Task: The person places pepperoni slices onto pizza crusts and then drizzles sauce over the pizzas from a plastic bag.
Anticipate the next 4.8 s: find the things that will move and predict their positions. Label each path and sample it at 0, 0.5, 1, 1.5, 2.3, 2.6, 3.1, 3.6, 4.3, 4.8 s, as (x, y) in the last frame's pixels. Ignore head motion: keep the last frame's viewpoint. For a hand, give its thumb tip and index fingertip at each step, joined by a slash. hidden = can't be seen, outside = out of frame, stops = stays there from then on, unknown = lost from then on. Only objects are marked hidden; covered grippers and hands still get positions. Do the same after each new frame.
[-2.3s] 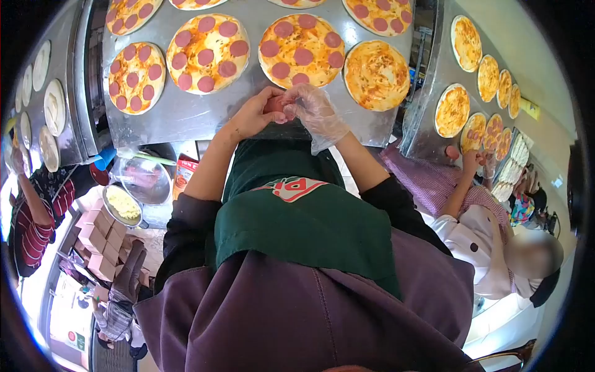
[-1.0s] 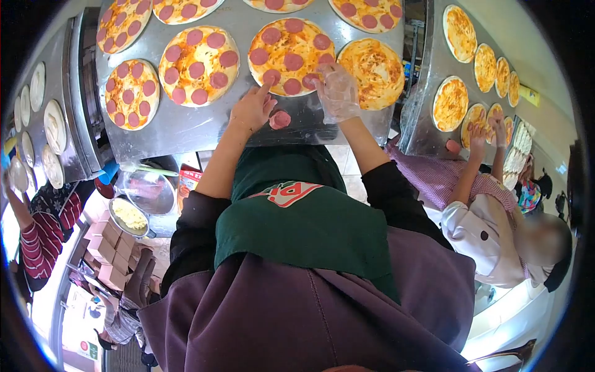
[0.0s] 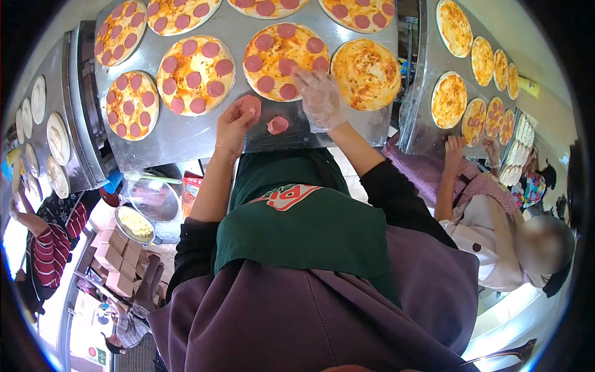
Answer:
stack of pepperoni slices: (249, 107) (263, 104) (288, 95) (325, 88) (352, 89) (357, 94) (359, 97) (363, 99) (362, 97) (358, 95)
left hand: (251, 108)/(249, 96) (267, 106)/(262, 90) (293, 106)/(286, 85) (326, 100)/(322, 79) (350, 102)/(353, 80) (352, 106)/(358, 88) (351, 107)/(358, 89) (357, 107)/(362, 91) stops
right hand: (306, 89)/(297, 72) (306, 84)/(295, 68) (302, 100)/(300, 88) (336, 94)/(340, 75) (361, 96)/(365, 81) (365, 100)/(370, 90) (366, 104)/(371, 98) (371, 102)/(376, 98) (371, 101)/(374, 96) (367, 98)/(369, 92)

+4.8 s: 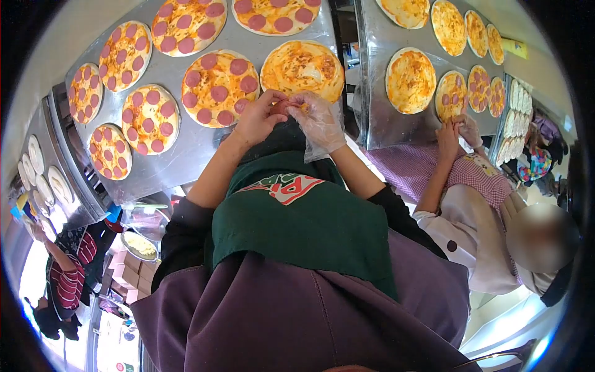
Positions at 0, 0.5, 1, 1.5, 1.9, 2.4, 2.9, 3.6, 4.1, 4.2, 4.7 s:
stack of pepperoni slices: (282, 108) (280, 112) (281, 109) (278, 102) (270, 107) (272, 104) (266, 114) (241, 181) (242, 189) (246, 186) (275, 160)
pepperoni slice: hidden hidden hidden (294, 108) (307, 81) stops
left hand: (284, 117)/(283, 98) (280, 122)/(284, 103) (279, 120)/(284, 102) (279, 113)/(279, 87) (273, 106)/(273, 92) (276, 105)/(276, 91) (273, 119)/(269, 104) (250, 184)/(240, 172) (250, 192)/(242, 182) (251, 190)/(244, 179) (275, 165)/(275, 152)
right hand: (290, 109)/(292, 101) (287, 115)/(287, 110) (288, 114)/(290, 106) (294, 109)/(294, 104) (304, 81)/(308, 78) (310, 86)/(306, 78) (274, 112)/(271, 101) (249, 180)/(244, 178) (251, 193)/(249, 187) (251, 190)/(252, 183) (281, 164)/(283, 156)

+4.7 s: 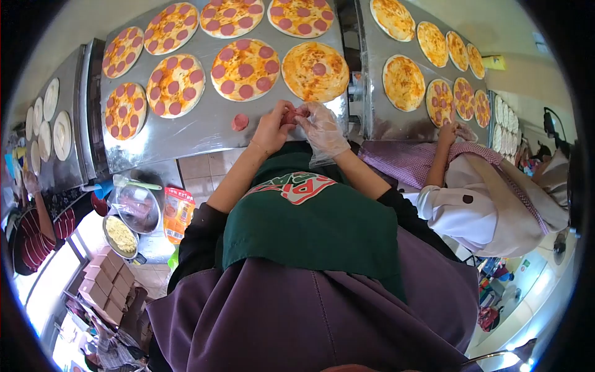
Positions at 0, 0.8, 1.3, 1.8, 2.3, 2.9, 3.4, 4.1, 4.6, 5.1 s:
stack of pepperoni slices: (291, 115) (309, 97) (315, 93) (315, 92) (315, 92) (303, 88) (293, 89) (297, 80) (304, 91) (308, 99)
pepperoni slice: hidden hidden hidden hidden hidden (322, 67) (315, 46) stops
left hand: (289, 125)/(291, 108) (307, 108)/(308, 92) (312, 103)/(312, 89) (312, 101)/(312, 88) (313, 99)/(313, 87) (306, 87)/(302, 78) (297, 89)/(290, 81) (300, 89)/(291, 76) (304, 100)/(301, 86) (307, 108)/(306, 93)
right hand: (297, 118)/(300, 110) (315, 99)/(316, 93) (320, 94)/(321, 89) (321, 92)/(323, 86) (321, 95)/(324, 90) (323, 66)/(318, 65) (321, 42)/(319, 37) (306, 83)/(301, 70) (311, 90)/(311, 84) (315, 99)/(317, 92)

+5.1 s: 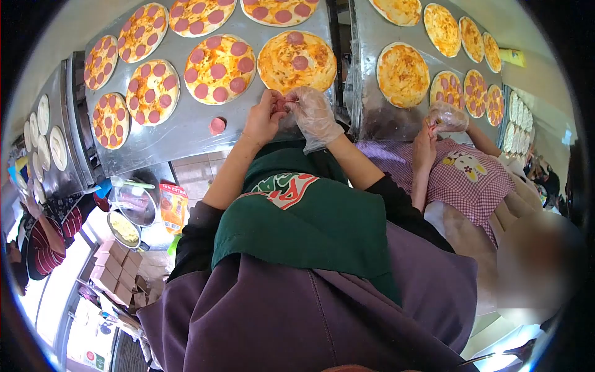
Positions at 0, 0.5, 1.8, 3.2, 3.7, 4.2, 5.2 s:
stack of pepperoni slices: (281, 104) (282, 104) (279, 103) (281, 97) (280, 91) (280, 91) (283, 96)
left hand: (281, 113)/(279, 97) (281, 115)/(281, 100) (282, 109)/(278, 88) (283, 108)/(280, 89) (283, 101)/(281, 83) (281, 101)/(277, 84) (281, 103)/(282, 88)
right hand: (288, 105)/(290, 98) (287, 108)/(288, 100) (301, 101)/(299, 99) (288, 100)/(287, 89) (292, 92)/(289, 83) (287, 96)/(290, 84) (285, 99)/(288, 93)

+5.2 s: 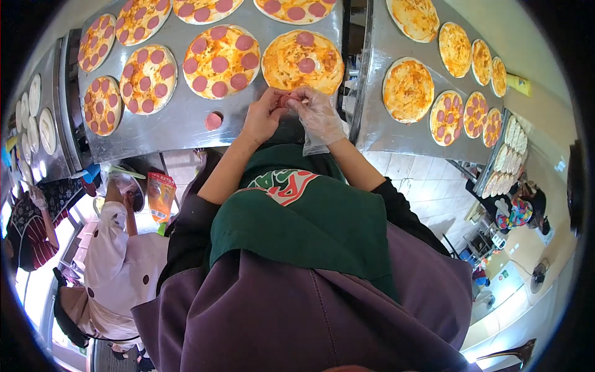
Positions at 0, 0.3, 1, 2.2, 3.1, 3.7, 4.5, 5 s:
stack of pepperoni slices: (286, 100) (284, 99) (263, 99) (261, 96) (282, 101) (288, 103) stops
pepperoni slice: hidden hidden (272, 103) (272, 64) stops
left hand: (284, 108)/(286, 93) (282, 107)/(283, 90) (265, 107)/(263, 92) (266, 105)/(256, 90) (284, 111)/(281, 95) (288, 112)/(287, 96) (286, 108)/(287, 92) (282, 106)/(290, 90)
right hand: (288, 104)/(291, 99) (286, 101)/(288, 96) (268, 104)/(265, 104) (264, 100)/(257, 88) (287, 104)/(290, 96) (292, 105)/(295, 99) stops

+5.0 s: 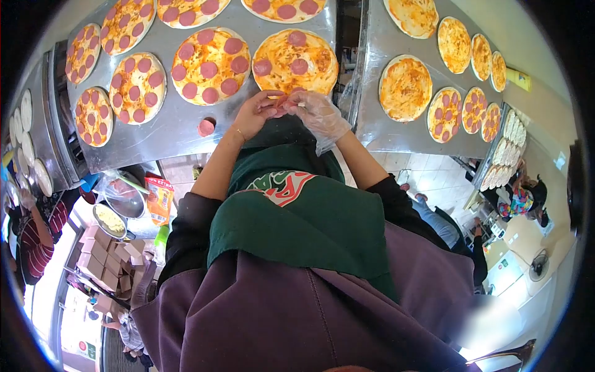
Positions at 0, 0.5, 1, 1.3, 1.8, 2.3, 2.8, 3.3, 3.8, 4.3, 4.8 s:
stack of pepperoni slices: (280, 106) (281, 111) (279, 113) (273, 114) (265, 110) (270, 107) (272, 99) (265, 105) (262, 113) (258, 119) (258, 118)
pepperoni slice: hidden hidden hidden hidden (314, 90) (327, 74) stops
left hand: (275, 111)/(282, 94) (278, 109)/(285, 97) (276, 107)/(285, 100) (271, 108)/(281, 103) (267, 107)/(271, 96) (271, 108)/(273, 94) (271, 102)/(269, 88) (269, 110)/(266, 98) (265, 118)/(262, 106) stops
right hand: (286, 110)/(289, 104) (288, 111)/(285, 103) (287, 112)/(286, 106) (283, 120)/(282, 114) (316, 90)/(313, 87) (335, 75)/(334, 70) (303, 89)/(304, 78) (277, 110)/(274, 97) (273, 118)/(269, 108) (269, 122)/(268, 116) (270, 119)/(268, 113)

